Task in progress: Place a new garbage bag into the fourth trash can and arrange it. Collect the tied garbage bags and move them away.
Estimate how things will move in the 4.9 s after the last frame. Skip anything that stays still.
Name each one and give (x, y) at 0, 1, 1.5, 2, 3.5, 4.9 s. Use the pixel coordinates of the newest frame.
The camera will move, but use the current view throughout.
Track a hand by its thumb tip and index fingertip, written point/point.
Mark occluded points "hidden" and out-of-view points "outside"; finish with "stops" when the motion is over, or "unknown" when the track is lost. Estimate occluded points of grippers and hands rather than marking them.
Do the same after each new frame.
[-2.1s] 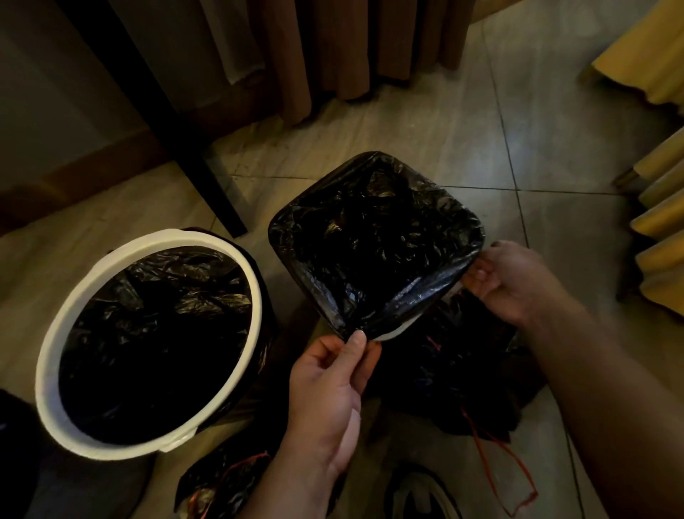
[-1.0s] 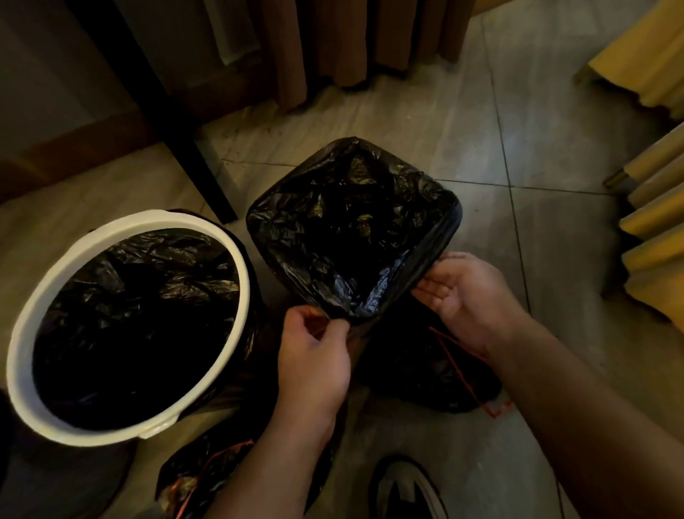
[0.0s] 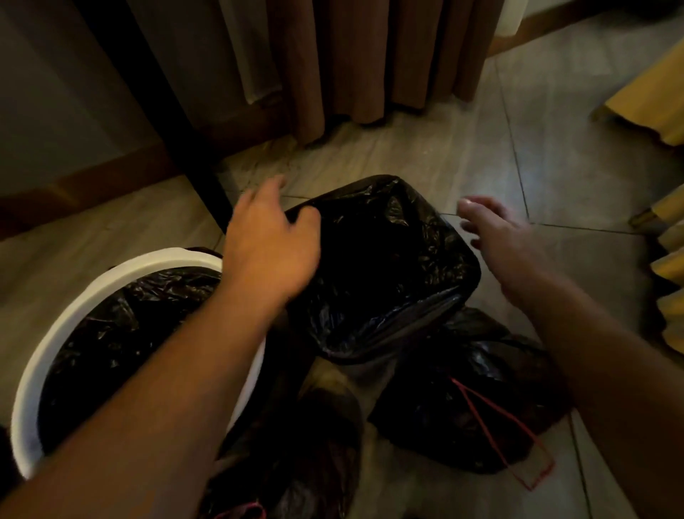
black bin liner: (379, 268) (348, 246) (354, 271) (356, 257) (366, 255) (366, 255)
black garbage bag with red drawstring: (468, 391) (468, 391) (468, 391) (468, 391) (512, 435) (493, 393)
left hand: (310, 204)/(288, 184) (363, 344)/(358, 341) (351, 343)/(351, 347) (351, 347)/(343, 334) (460, 379)/(441, 388) (429, 409)/(448, 464)

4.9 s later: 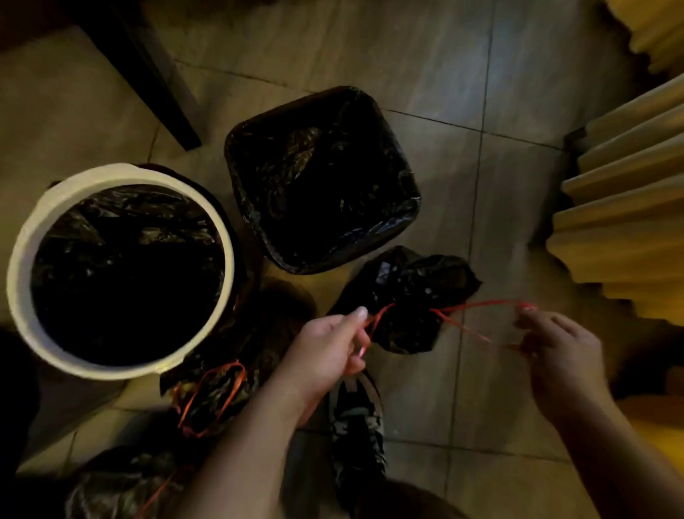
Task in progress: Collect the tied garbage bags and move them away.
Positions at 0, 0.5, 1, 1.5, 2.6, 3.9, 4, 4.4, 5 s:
black garbage bag with red drawstring: (408, 297) (397, 313) (362, 335) (343, 353) (349, 346) outside outside outside outside
black garbage bag with red drawstring: (240, 358) (240, 358) (240, 358) (239, 367) (206, 393) outside outside outside outside
left hand: (363, 311)/(370, 344) (443, 363)/(450, 364) (222, 424)/(229, 420) (197, 410)/(202, 417) (126, 447)/(128, 455) outside outside outside outside
right hand: (524, 314)/(511, 313) (432, 363)/(413, 377) (392, 395)/(378, 406) (371, 387)/(369, 380) (423, 380)/(441, 330) outside outside outside outside

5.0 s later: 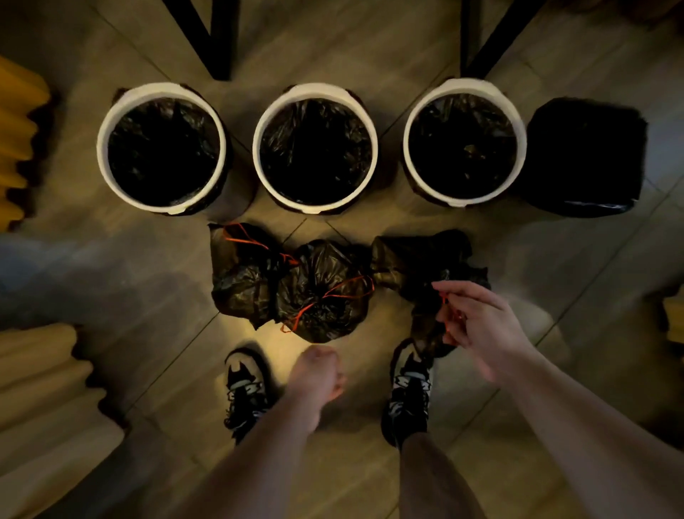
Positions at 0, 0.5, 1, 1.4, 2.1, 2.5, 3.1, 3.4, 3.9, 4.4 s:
black garbage bag with red drawstring: (444, 316) (430, 302) (439, 304) (443, 309) (455, 304) (456, 301) (450, 291) (472, 290) (483, 293) (422, 276)
black garbage bag with red drawstring: (420, 262) (391, 267) (396, 264) (400, 262) (411, 266) (411, 263) (405, 256) (423, 254) (434, 252) (383, 247)
black garbage bag with red drawstring: (324, 290) (324, 288) (320, 287) (325, 283) (320, 281) (321, 277) (321, 279) (330, 285) (340, 289) (328, 292)
left hand: (331, 356)/(337, 354) (296, 323)/(294, 321) (295, 310)/(293, 322) (306, 293)/(306, 285) (347, 303)/(349, 285) (361, 296)/(354, 277) (376, 320)/(374, 295) (403, 319)/(399, 293) (420, 344)/(413, 285) (286, 282)/(285, 274)
right hand: (452, 298)/(434, 289) (382, 320)/(366, 317) (391, 320)/(379, 316) (385, 323)/(376, 322) (403, 328)/(396, 327) (409, 315)/(403, 311) (408, 316)/(398, 306) (422, 308)/(409, 303) (405, 320)/(411, 297) (396, 307)/(388, 298)

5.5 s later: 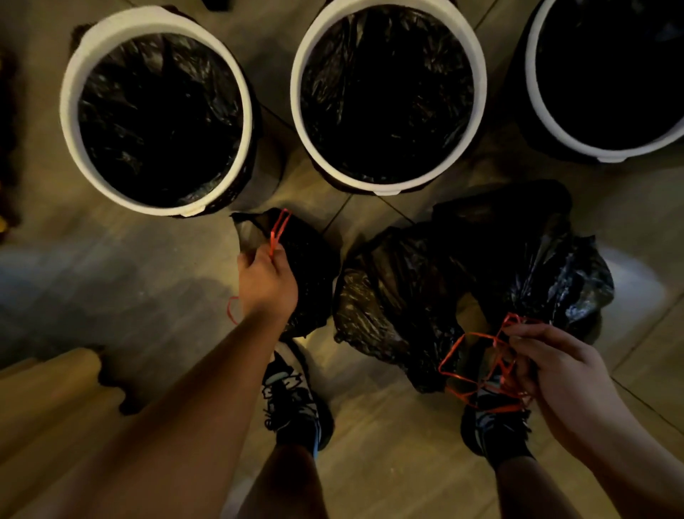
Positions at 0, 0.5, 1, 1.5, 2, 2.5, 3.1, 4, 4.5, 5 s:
black garbage bag with red drawstring: (577, 289) (573, 289) (576, 290) (651, 305) outside hidden hidden hidden hidden hidden
black garbage bag with red drawstring: (502, 241) (500, 247) (501, 246) (552, 247) outside hidden hidden hidden hidden hidden
black garbage bag with red drawstring: (398, 302) (395, 304) (396, 304) (430, 321) (648, 480) hidden hidden hidden hidden hidden
black garbage bag with red drawstring: (297, 273) (292, 268) (286, 270) (305, 289) (315, 380) hidden hidden hidden hidden hidden
left hand: (275, 247)/(272, 244) (262, 278)/(272, 282) (240, 269)/(236, 274) (257, 277)/(248, 278) (157, 464)/(213, 434) unknown
right hand: (518, 338)/(506, 339) (509, 343)/(495, 343) (517, 346)/(504, 348) (611, 358)/(603, 355) outside unknown

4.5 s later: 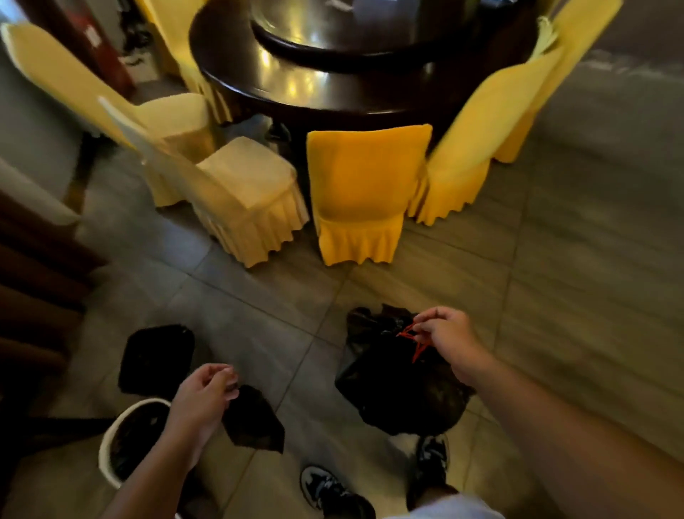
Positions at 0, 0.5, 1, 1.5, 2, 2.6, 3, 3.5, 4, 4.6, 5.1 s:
black garbage bag with red drawstring: (398, 326) (570, 329) outside outside outside outside outside outside outside outside outside
black garbage bag with red drawstring: (376, 353) (535, 353) (656, 330) outside outside outside outside outside outside outside outside
black garbage bag with red drawstring: (404, 398) (582, 409) (679, 380) outside outside outside outside outside outside outside outside
black garbage bag with red drawstring: (253, 418) (430, 347) (577, 279) (655, 211) outside outside outside outside outside outside outside
left hand: (225, 375)/(233, 376) (394, 291)/(400, 300) (558, 222)/(557, 229) (660, 172)/(665, 177) outside outside outside outside outside outside outside
right hand: (422, 331)/(416, 325) (595, 348)/(592, 339) outside outside outside outside outside outside outside outside outside

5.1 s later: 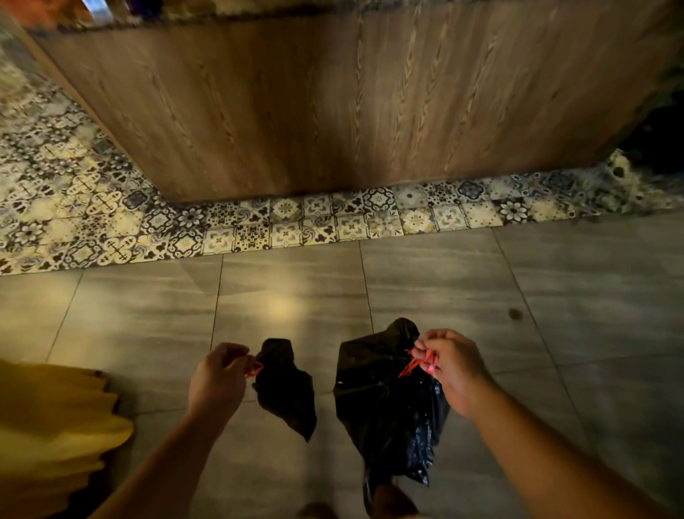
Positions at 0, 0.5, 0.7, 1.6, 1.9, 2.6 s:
black garbage bag with red drawstring: (427, 412) (406, 249) (388, 203) (353, 124) (348, 131) (342, 155)
black garbage bag with red drawstring: (376, 358) (363, 225) (349, 186) (330, 111) (331, 120) (330, 148)
black garbage bag with red drawstring: (385, 426) (376, 266) (359, 220) (335, 131) (333, 137) (330, 165)
black garbage bag with red drawstring: (285, 387) (297, 253) (293, 212) (297, 123) (299, 130) (298, 147)
left hand: (245, 350)/(251, 344) (273, 220)/(276, 218) (271, 187)/(275, 184) (285, 118)/(287, 118) (286, 127)/(288, 127) (305, 147)/(306, 148)
right hand: (423, 341)/(419, 334) (400, 210)/(394, 204) (392, 173)/(384, 168) (350, 113)/(347, 109) (348, 122)/(346, 119) (343, 147)/(340, 147)

